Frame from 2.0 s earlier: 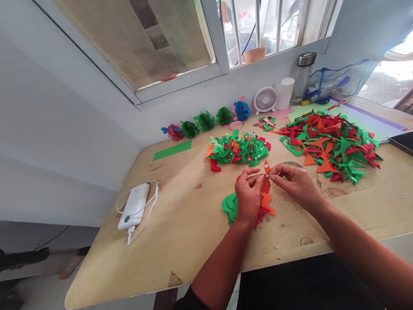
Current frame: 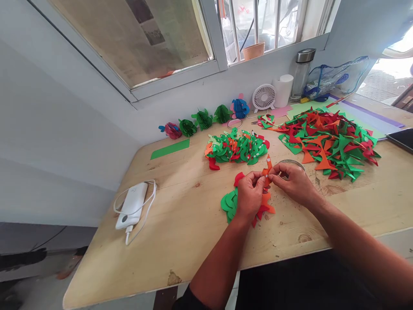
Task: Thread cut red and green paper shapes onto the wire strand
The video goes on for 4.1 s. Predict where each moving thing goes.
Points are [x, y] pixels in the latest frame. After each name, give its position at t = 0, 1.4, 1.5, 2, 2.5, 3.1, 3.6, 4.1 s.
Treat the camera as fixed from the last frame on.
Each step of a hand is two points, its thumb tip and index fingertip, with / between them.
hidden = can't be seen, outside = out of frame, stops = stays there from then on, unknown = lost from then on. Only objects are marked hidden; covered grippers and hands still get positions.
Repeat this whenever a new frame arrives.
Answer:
left hand: [268, 176]/[269, 177] [268, 174]/[265, 176] [267, 174]/[265, 176] [266, 174]/[265, 176] [259, 173]/[258, 174] stops
right hand: [269, 175]/[270, 179] [271, 170]/[270, 176] [269, 172]/[270, 176] [267, 176]/[271, 181] [288, 161]/[287, 163] [287, 167]/[286, 168] [287, 168]/[286, 168] [286, 167]/[283, 166]

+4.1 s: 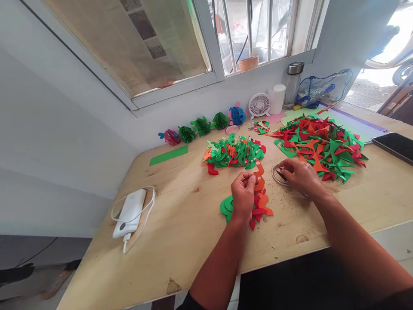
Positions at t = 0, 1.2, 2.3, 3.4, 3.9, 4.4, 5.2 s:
blue-handled thread snips: [284, 177] [288, 182] [283, 186] [323, 160] [318, 160] [317, 162] [310, 166]
thin roll of white tape: [282, 175] [282, 175] hidden [286, 174] [282, 167] [290, 171] [285, 176]
left hand: [256, 175]/[255, 177] [255, 178]/[253, 172] [288, 187]/[283, 191] [288, 188]/[289, 188] [287, 179]/[289, 179] [294, 186]/[297, 186] [296, 182]/[293, 169]
right hand: [282, 170]/[279, 169] [280, 166]/[280, 163] [276, 171]/[274, 166] [311, 152]/[311, 155] [304, 154]/[303, 158] [304, 157]/[299, 156] [296, 169]/[297, 172]

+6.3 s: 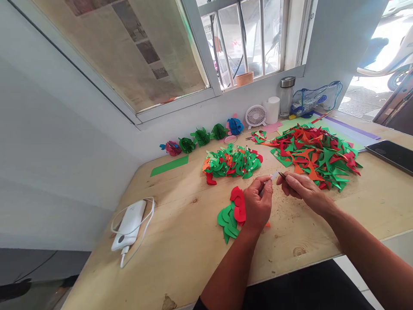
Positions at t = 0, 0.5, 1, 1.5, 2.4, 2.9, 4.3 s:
blue-handled thread snips: [285, 177] [284, 177] [283, 178] [284, 178] [282, 179] [284, 179] [294, 174]
right hand: [284, 178]/[278, 188] [283, 180]/[278, 188] [283, 180]/[281, 189] [282, 179]/[283, 190] [279, 183]/[282, 191] [278, 182]/[281, 188] [283, 177]/[282, 174]

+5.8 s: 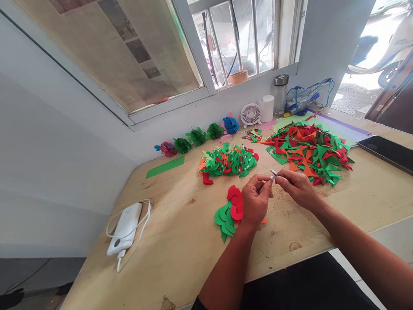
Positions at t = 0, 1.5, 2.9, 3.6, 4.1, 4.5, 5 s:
blue-handled thread snips: [278, 176] [279, 180] [284, 176] [286, 177] [287, 175] [282, 179] [280, 180]
right hand: [274, 179]/[281, 188] [271, 184]/[276, 189] [273, 179]/[277, 182] [276, 179]/[281, 184] [276, 177]/[276, 173] [274, 182]/[272, 178] [274, 184]/[272, 177]

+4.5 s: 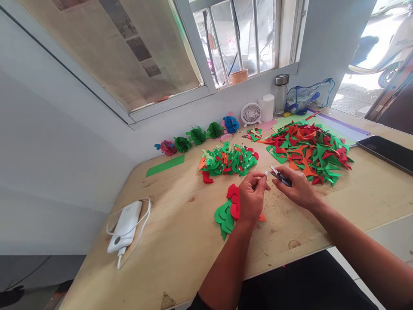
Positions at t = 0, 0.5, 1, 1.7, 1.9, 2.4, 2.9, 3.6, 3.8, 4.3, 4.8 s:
blue-handled thread snips: [281, 177] [280, 179] [280, 180] [278, 179] [278, 179] [278, 178] [281, 175] [292, 168] [293, 168] [303, 162] [306, 162]
thin roll of white tape: [260, 181] [260, 182] [263, 183] [261, 183] [261, 183] [261, 183] [263, 182] [268, 178] [269, 177] [277, 166] [273, 167]
left hand: [268, 176]/[266, 177] [270, 179]/[270, 180] [273, 182]/[273, 182] [271, 180]/[271, 181] [270, 181]/[271, 181] [271, 180]/[271, 182] [270, 179]/[271, 179] [274, 180]/[271, 169] [276, 178]/[275, 171] [282, 166]/[286, 163] [286, 170]/[284, 159]
right hand: [274, 181]/[272, 177] [274, 182]/[272, 176] [274, 184]/[272, 176] [272, 183]/[268, 177] [271, 183]/[268, 177] [271, 183]/[269, 178] [272, 180]/[272, 174] [282, 169]/[282, 165] [283, 169]/[283, 165] [294, 162]/[292, 159] [296, 160]/[295, 157]

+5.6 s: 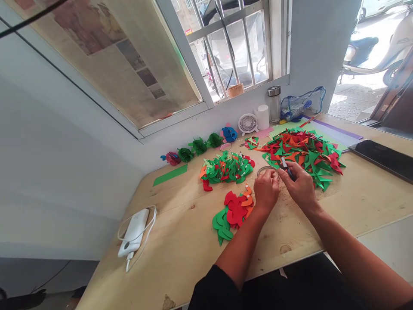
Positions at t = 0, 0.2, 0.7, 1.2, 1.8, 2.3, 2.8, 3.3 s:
blue-handled thread snips: [288, 171] [279, 175] [264, 189] [262, 193] [261, 194] [260, 193] [261, 194] [270, 184]
left hand: [275, 178]/[277, 173] [261, 179]/[263, 175] [247, 185]/[249, 180] [250, 190]/[253, 189] [250, 188]/[251, 188] [244, 185]/[242, 179] [250, 192]/[248, 177] [239, 186]/[232, 174]
right hand: [278, 170]/[280, 167] [271, 176]/[273, 171] [260, 193]/[261, 185] [258, 198]/[258, 191] [257, 198]/[258, 191] [257, 198]/[257, 191] [257, 199]/[260, 194] [266, 187]/[271, 185]

